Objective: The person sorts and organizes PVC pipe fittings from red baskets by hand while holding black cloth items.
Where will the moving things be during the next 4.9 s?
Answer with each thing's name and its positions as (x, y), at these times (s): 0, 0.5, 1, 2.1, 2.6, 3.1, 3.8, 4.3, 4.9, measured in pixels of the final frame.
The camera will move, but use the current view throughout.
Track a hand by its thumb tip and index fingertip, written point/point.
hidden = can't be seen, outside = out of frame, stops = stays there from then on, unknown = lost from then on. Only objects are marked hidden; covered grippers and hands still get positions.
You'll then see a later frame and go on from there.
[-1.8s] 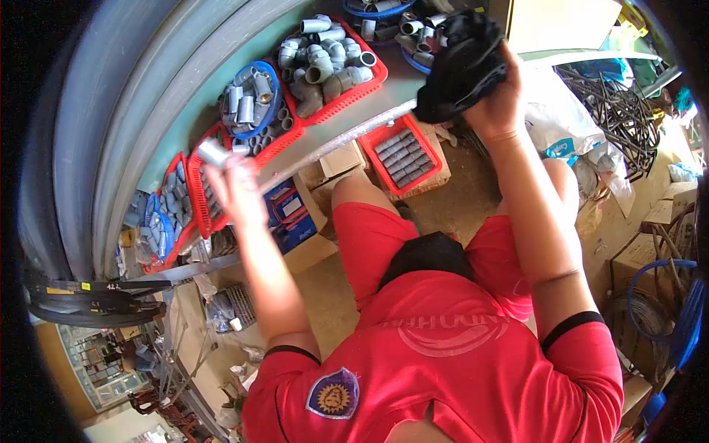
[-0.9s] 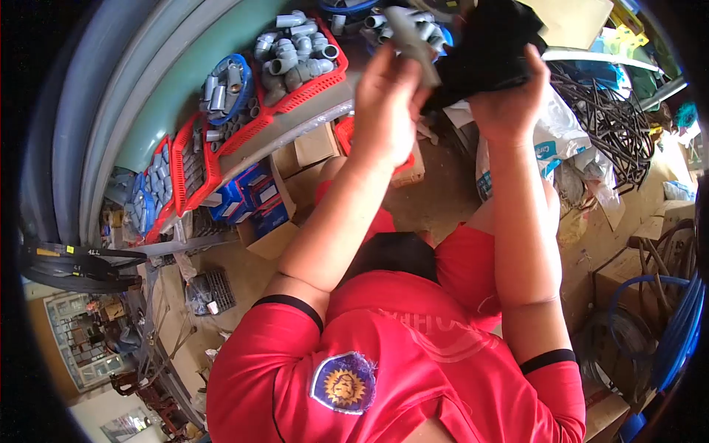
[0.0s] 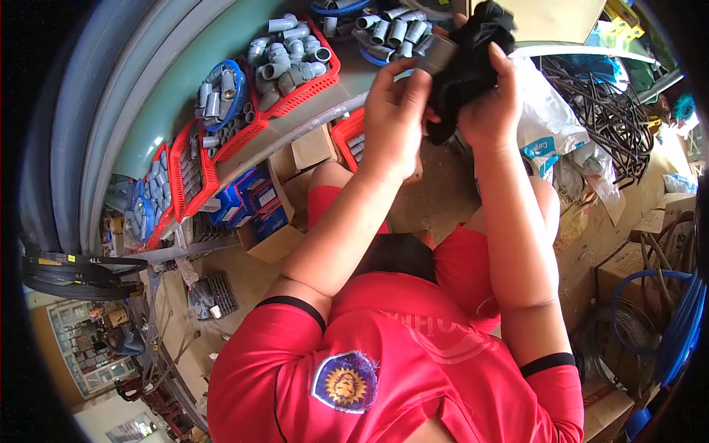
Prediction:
black cloth: (471, 64) (473, 79) (470, 81) (551, 131) (542, 119) (537, 118) (510, 105) (440, 70) (458, 84)
gray PVC coupling: (436, 55) (453, 94) hidden (380, 130) (357, 128) stops
left hand: (421, 72)/(419, 61) (448, 106)/(456, 123) (459, 101)/(468, 98) (380, 136)/(380, 126) (355, 132)/(353, 125) (362, 136)/(360, 123) (355, 137)/(353, 127) (347, 154)/(355, 146) (198, 146)/(197, 151)
right hand: (488, 47)/(469, 30) (496, 46)/(469, 48) (473, 55)/(468, 58) (612, 104)/(583, 71) (594, 87)/(561, 56) (586, 82)/(550, 54) (565, 58)/(533, 46) (475, 32)/(447, 29) (497, 53)/(467, 43)

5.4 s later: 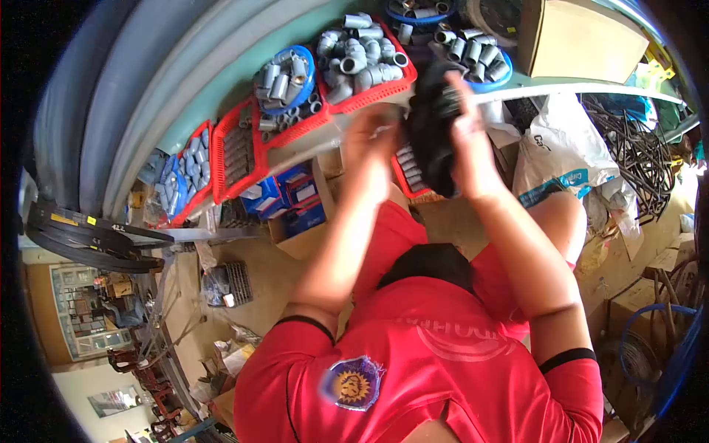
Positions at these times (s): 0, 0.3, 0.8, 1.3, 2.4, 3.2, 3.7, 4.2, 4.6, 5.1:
black cloth: (433, 124) (495, 123) (548, 131) (542, 115) (559, 134) (606, 151) (593, 142) (565, 118) (530, 104) (533, 120)
gray PVC coupling: (384, 130) (439, 123) (530, 121) hidden (513, 135) (415, 131) (418, 134) stops
left hand: (391, 124)/(389, 106) (479, 131)/(489, 118) (522, 131)/(517, 124) (527, 131)/(531, 124) (501, 135)/(512, 137) (414, 129)/(410, 129) (416, 137)/(415, 131) (423, 142)/(423, 135) (407, 171)/(418, 165) (233, 115)/(236, 114)
right hand: (454, 122)/(451, 75) (497, 93)/(497, 97) (595, 98)/(570, 83) (556, 95)/(544, 98) (592, 106)/(567, 96) (635, 139)/(615, 119) (624, 123)/(606, 107) (595, 98)/(576, 87) (566, 80)/(543, 65) (569, 100)/(543, 87)

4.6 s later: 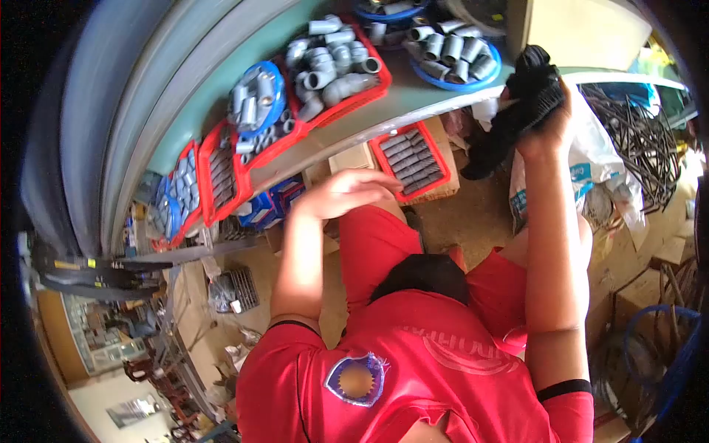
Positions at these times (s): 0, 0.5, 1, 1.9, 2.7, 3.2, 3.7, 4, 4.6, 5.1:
black cloth: (521, 109) (525, 125) (525, 117) (541, 118) (544, 134) (528, 135) (536, 131) (539, 122) (599, 162) (592, 153)
gray PVC coupling: hidden hidden (205, 139) hidden (537, 148) (481, 94) (504, 142) (505, 131) (399, 130) (406, 134)
left hand: (380, 197)/(395, 185) (213, 137)/(217, 134) (211, 140)/(213, 139) (527, 150)/(521, 100) (532, 160)/(543, 133) (469, 97)/(479, 78) (511, 147)/(512, 132) (511, 152)/(511, 129) (398, 129)/(393, 125) (407, 135)/(400, 129)
right hand: (564, 78)/(535, 60) (567, 101)/(536, 86) (571, 99)/(537, 75) (585, 84)/(540, 73) (583, 89)/(540, 72) (535, 101)/(540, 48) (563, 85)/(534, 93) (578, 89)/(549, 77) (641, 149)/(620, 130) (632, 135)/(608, 116)

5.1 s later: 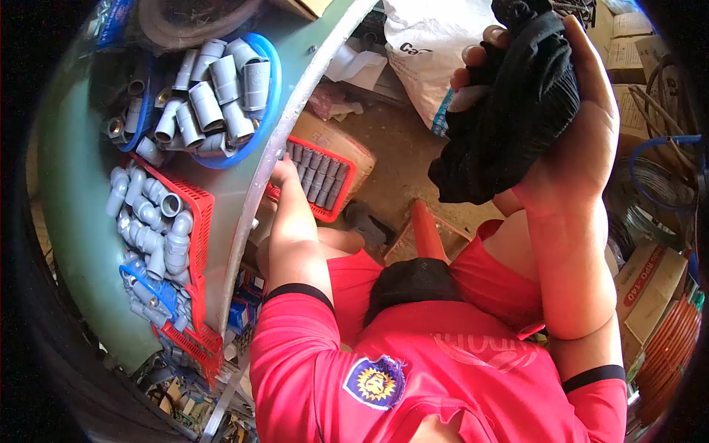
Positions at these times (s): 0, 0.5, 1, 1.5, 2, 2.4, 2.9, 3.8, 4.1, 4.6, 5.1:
black cloth: (512, 111) (424, 113) (344, 115) (371, 100) (309, 138) (249, 365) (439, 203) (341, 272) (311, 265) (343, 258) (350, 278)
gray PVC coupling: hidden hidden hidden hidden (174, 381) (201, 372) (411, 268) (311, 327) (291, 337) (308, 346) (325, 354)
left hand: (286, 155)/(275, 157) (280, 163)/(276, 163) (274, 369)/(282, 336) (157, 306)/(163, 303) (181, 387)/(175, 376) (269, 337)/(241, 327) (429, 293)/(410, 257) (339, 325)/(299, 329) (310, 339)/(291, 342) (348, 346)/(336, 345) (348, 359)/(337, 357)
right hand: (580, 23)/(514, 12) outside outside/(306, 21) (418, 12)/(347, 30) (409, 44)/(256, 61) (239, 391)/(187, 322) (537, 90)/(379, 102) (290, 239)/(294, 230) (305, 238)/(236, 239) (336, 237)/(269, 218) (321, 244)/(260, 249)

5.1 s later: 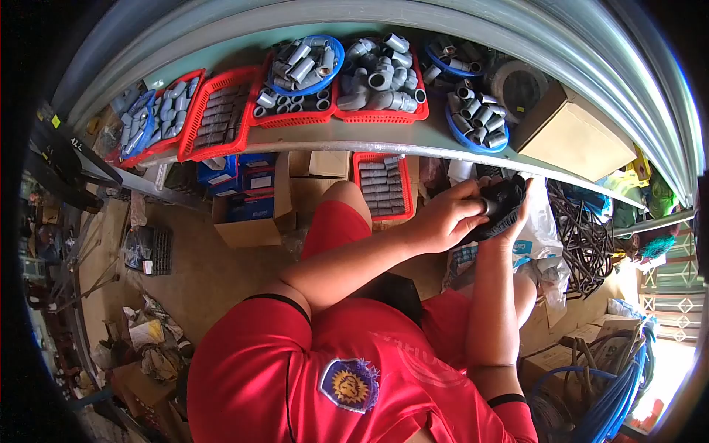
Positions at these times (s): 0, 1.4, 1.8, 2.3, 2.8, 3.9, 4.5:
black cloth: (502, 205) (551, 224) (554, 221) (547, 219) (538, 205) (512, 205) (520, 205)
gray PVC coupling: (489, 206) (388, 167) (388, 167) (387, 167) hidden hidden hidden
left hand: (484, 221)/(479, 216) (384, 163)/(386, 169) (385, 164)/(379, 164) (383, 166)/(375, 161) (385, 161)/(385, 165) (224, 136)/(219, 128) (228, 131)/(229, 137)
right hand: (531, 184)/(506, 167) (588, 215)/(575, 198) (585, 207)/(572, 194) (580, 210)/(568, 193) (575, 200)/(563, 178) (550, 200)/(539, 184) (560, 204)/(549, 186)

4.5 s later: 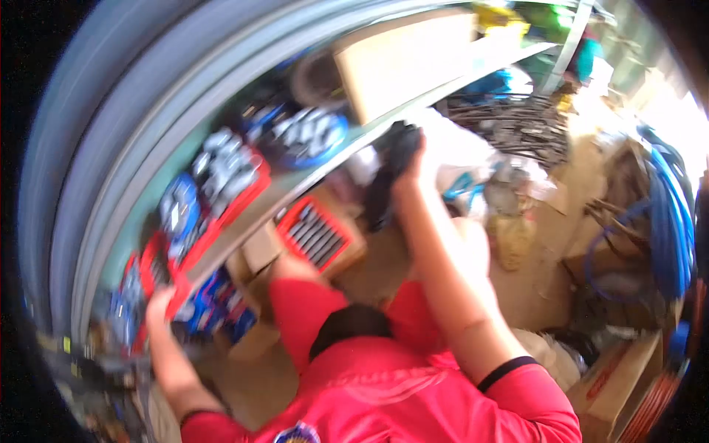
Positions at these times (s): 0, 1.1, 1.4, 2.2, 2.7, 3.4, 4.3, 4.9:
black cloth: (392, 166) (327, 207) (344, 202) (330, 223) (339, 200) (301, 212) (296, 206) (327, 201)
left hand: (173, 286)/(178, 289) (333, 195)/(344, 179) (328, 182)/(353, 167) (318, 199)/(332, 180) (316, 185)/(329, 166) (266, 200)/(290, 178) (262, 205)/(292, 177) (313, 198)/(316, 181)
right hand: (424, 130)/(406, 125) (330, 223)/(332, 176) (343, 225)/(340, 173) (349, 232)/(324, 200) (347, 172)/(355, 153) (324, 211)/(312, 182) (322, 211)/(322, 189) (333, 189)/(328, 169)

